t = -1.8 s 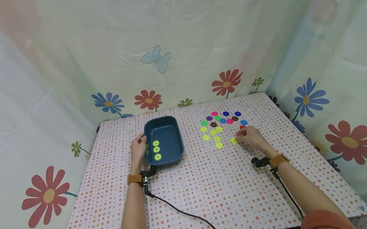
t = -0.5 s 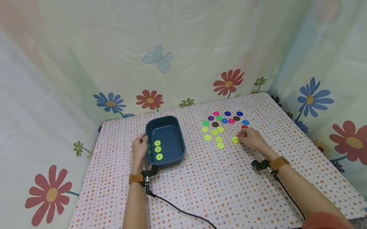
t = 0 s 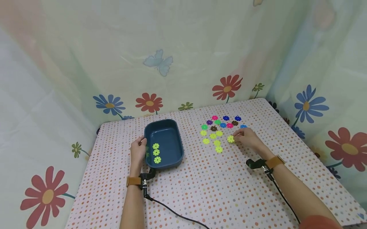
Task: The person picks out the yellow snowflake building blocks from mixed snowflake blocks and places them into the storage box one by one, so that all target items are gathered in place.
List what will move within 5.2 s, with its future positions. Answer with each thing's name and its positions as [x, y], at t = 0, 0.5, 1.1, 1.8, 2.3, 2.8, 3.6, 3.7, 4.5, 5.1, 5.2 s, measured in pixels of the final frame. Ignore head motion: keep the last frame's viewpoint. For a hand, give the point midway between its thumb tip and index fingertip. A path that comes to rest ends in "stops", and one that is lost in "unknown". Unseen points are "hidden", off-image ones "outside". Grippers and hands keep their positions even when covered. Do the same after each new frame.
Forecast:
yellow snowflake block: [231, 139] [213, 129] [188, 126] [159, 132] [156, 136] [156, 141] stops
right hand: [241, 136] [224, 128] [198, 124] [170, 130] [166, 133] [169, 139] [168, 139] [168, 139] [165, 134] [187, 124] [192, 123]

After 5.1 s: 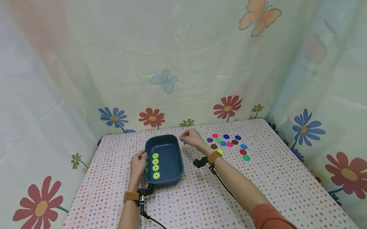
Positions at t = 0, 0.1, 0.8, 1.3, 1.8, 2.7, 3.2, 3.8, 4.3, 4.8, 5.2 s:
yellow snowflake block: [220, 151] [220, 151] [220, 151] [220, 151] [219, 151] [219, 151] [219, 150] [211, 142] [191, 138] [167, 139] [156, 142]
right hand: [188, 138] [193, 138] [220, 140] [229, 148] [228, 151] [228, 151] [229, 149] [222, 140] [201, 136] [177, 137] [168, 142]

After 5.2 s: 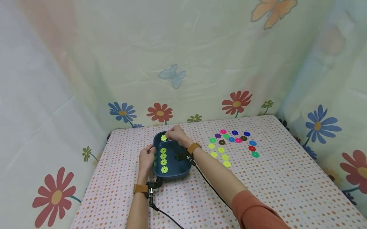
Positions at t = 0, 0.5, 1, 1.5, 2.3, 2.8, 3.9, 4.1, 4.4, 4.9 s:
yellow snowflake block: [164, 137] [164, 142] [163, 144] stops
right hand: [176, 138] [176, 140] [176, 142] [176, 141] [176, 141] [174, 138] [214, 133] [223, 135] [234, 141] [241, 150]

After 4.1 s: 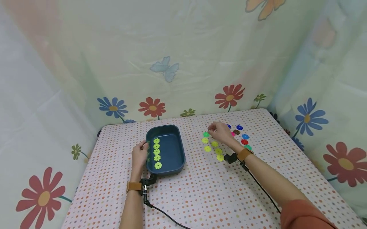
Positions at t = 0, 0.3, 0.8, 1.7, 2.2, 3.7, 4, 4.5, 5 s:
yellow snowflake block: [218, 151] [218, 151] [218, 151] [218, 151] [218, 151] [175, 146] [167, 151] [164, 158] [168, 161]
right hand: [216, 131] [227, 136] [234, 145] [228, 151] [229, 150] [185, 143] [178, 148] [174, 154] [177, 157]

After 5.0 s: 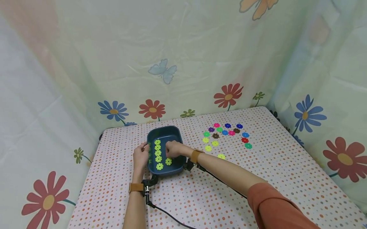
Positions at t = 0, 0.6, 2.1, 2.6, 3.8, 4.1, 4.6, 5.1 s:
right hand: [178, 157] [178, 158] [180, 143] [205, 136] [229, 141] [226, 142] stops

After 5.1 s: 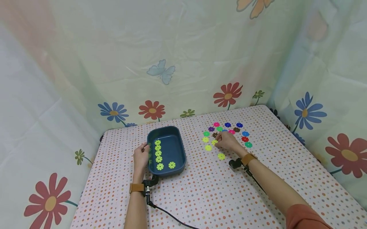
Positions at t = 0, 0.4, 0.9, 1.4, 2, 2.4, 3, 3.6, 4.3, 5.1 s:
yellow snowflake block: [214, 142] [215, 142] [209, 136] [189, 134] [172, 141] [167, 145] [169, 152] [170, 156] stops
right hand: [223, 142] [224, 140] [219, 133] [199, 131] [181, 138] [176, 141] [176, 147] [178, 150] [178, 149] [189, 133]

